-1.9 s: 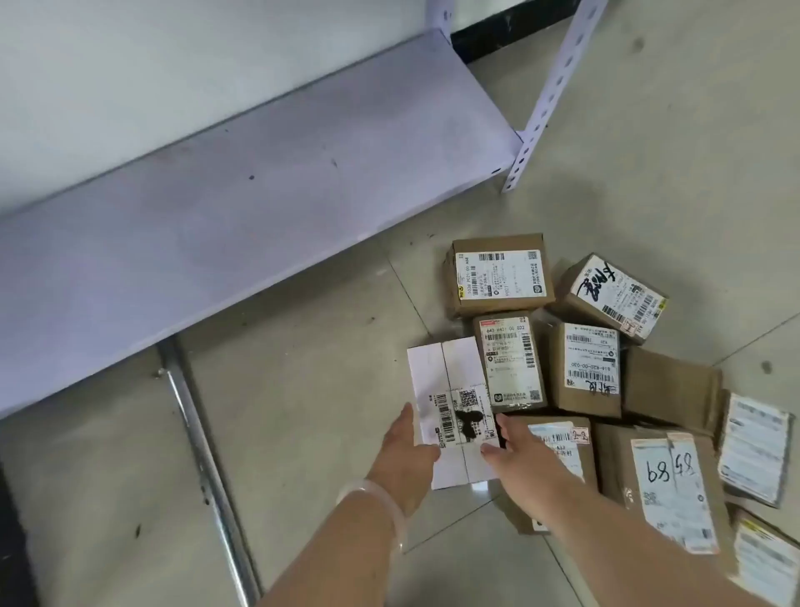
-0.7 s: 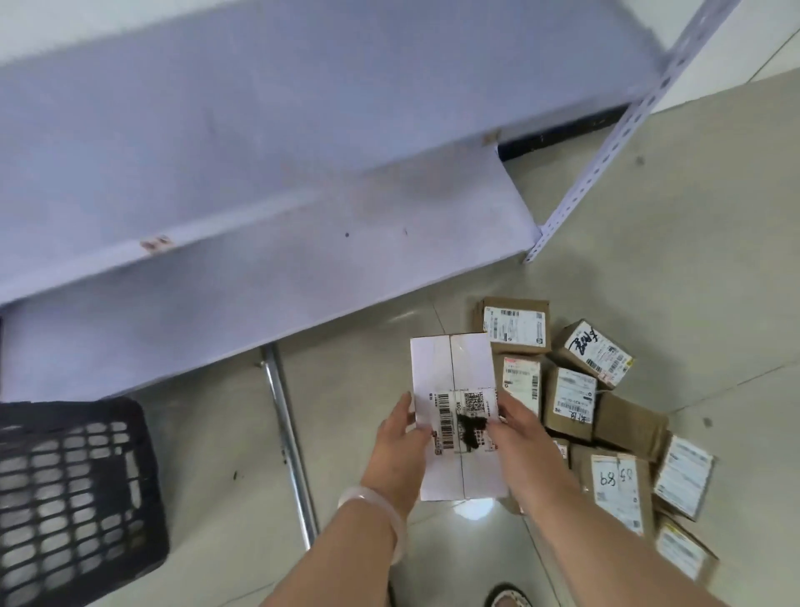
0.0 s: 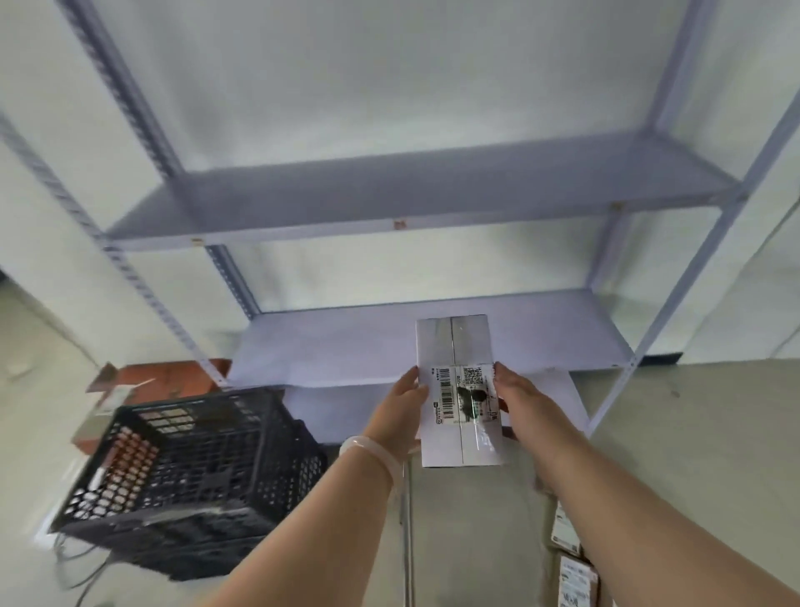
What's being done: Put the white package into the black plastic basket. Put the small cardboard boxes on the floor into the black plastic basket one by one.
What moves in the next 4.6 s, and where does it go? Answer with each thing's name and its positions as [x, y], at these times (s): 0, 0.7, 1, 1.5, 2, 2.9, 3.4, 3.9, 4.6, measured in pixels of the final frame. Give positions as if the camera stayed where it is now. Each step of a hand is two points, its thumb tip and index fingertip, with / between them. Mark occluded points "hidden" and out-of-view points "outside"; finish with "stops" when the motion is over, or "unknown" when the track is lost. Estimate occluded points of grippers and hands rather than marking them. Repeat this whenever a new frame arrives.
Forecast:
white package with black scribble: [459, 390] [145, 420] [78, 432] [127, 443] [172, 475] [159, 464] stops
left hand: [422, 387]/[419, 366] [14, 437]/[43, 412] outside [51, 432]/[66, 423] [123, 463]/[126, 459] [125, 454]/[126, 447] [141, 364]/[166, 353] [337, 534]/[376, 520] [604, 518]/[615, 529]
right hand: [498, 374]/[491, 356] [90, 393]/[104, 387] [4, 404]/[27, 392] [88, 410]/[110, 405] [148, 446]/[165, 445] [159, 442]/[179, 439] [159, 356]/[189, 358] outside outside

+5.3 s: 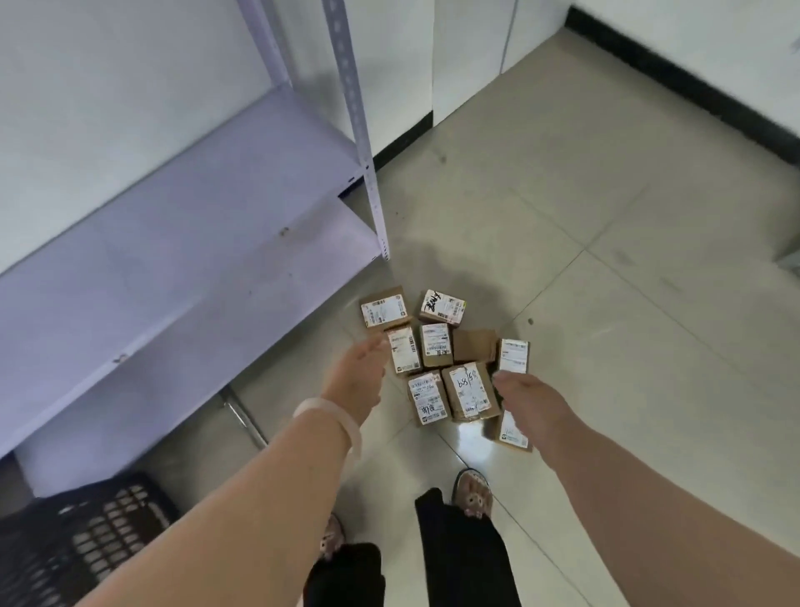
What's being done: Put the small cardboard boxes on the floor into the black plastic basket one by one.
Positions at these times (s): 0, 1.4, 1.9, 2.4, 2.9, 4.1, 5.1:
small cardboard box with red 2-2 sticker: [428, 398] [395, 376] [255, 323] hidden hidden outside outside
left hand: [384, 345]/[392, 337] [379, 376]/[376, 363] [219, 327]/[226, 302] unknown
right hand: [492, 375]/[485, 378] [410, 370]/[405, 364] [303, 317]/[261, 285] unknown

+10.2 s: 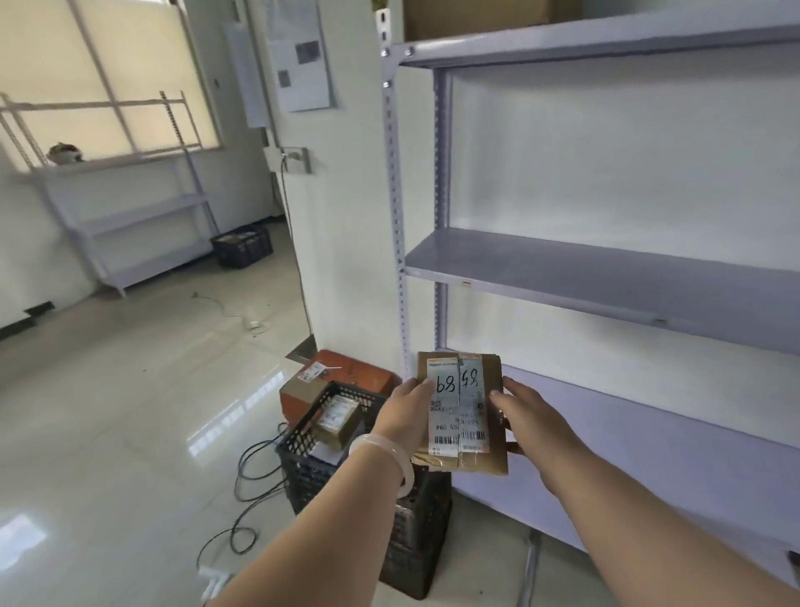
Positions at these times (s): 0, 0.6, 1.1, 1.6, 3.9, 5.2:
cardboard box marked 85 89: [460, 411] [372, 372] [376, 402] [373, 449] hidden hidden
left hand: [430, 379]/[442, 380] [354, 353]/[360, 351] [364, 378]/[367, 380] [365, 426]/[357, 426] outside outside
right hand: [496, 389]/[488, 374] [388, 353]/[388, 346] [389, 394]/[404, 387] [379, 444]/[389, 439] outside unknown

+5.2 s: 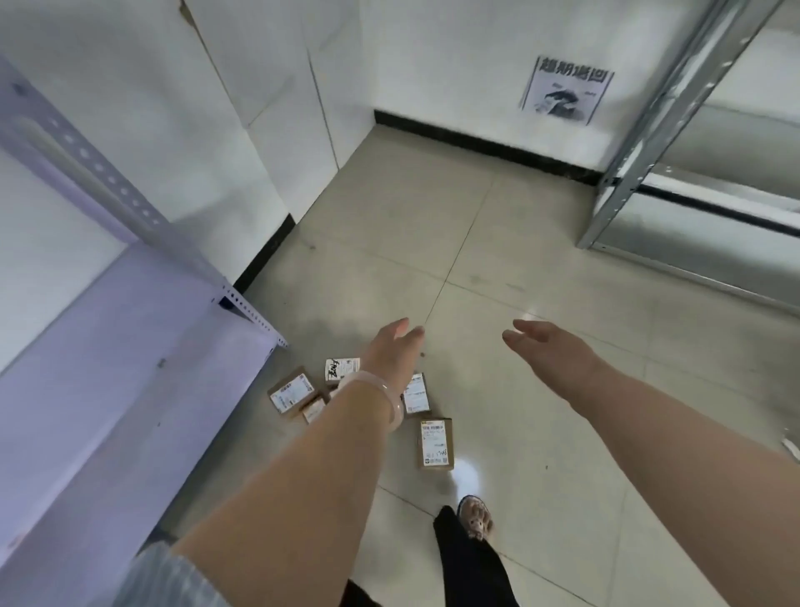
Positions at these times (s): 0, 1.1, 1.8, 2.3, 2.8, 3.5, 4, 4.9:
small cardboard box with yellow-cornered label and handwritten numbers: [435, 443] [433, 442] [376, 245] outside hidden hidden outside outside
left hand: [420, 328]/[410, 316] [423, 447]/[416, 436] [348, 253]/[356, 229] outside unknown
right hand: [503, 328]/[510, 318] [445, 446]/[440, 431] [399, 242]/[389, 218] outside unknown

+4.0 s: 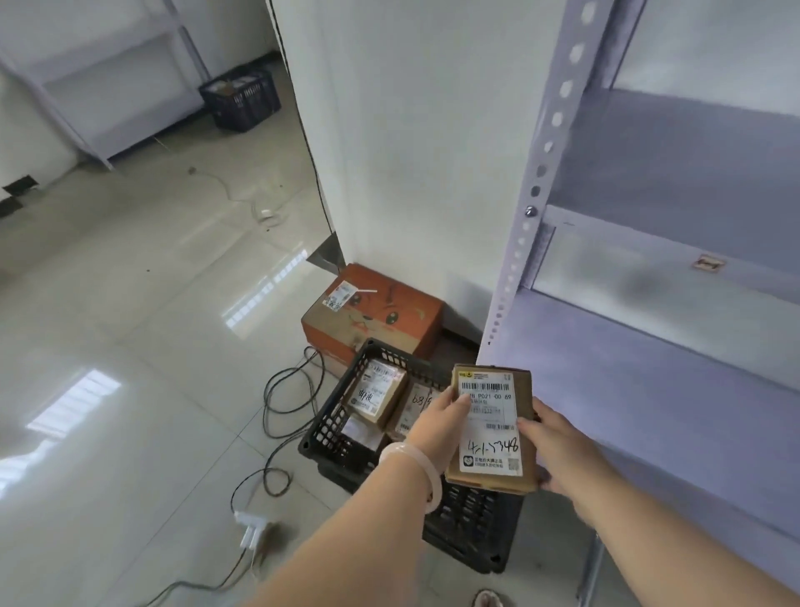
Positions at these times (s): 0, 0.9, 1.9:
small cardboard box with yellow-cornered label and handwritten numbers: [491, 427] [465, 435] [464, 424]
left hand: [470, 398]/[474, 391] [467, 430]/[451, 415] [462, 406]/[462, 394]
right hand: [517, 416]/[507, 395] [475, 441]/[494, 439] [517, 432]/[517, 427]

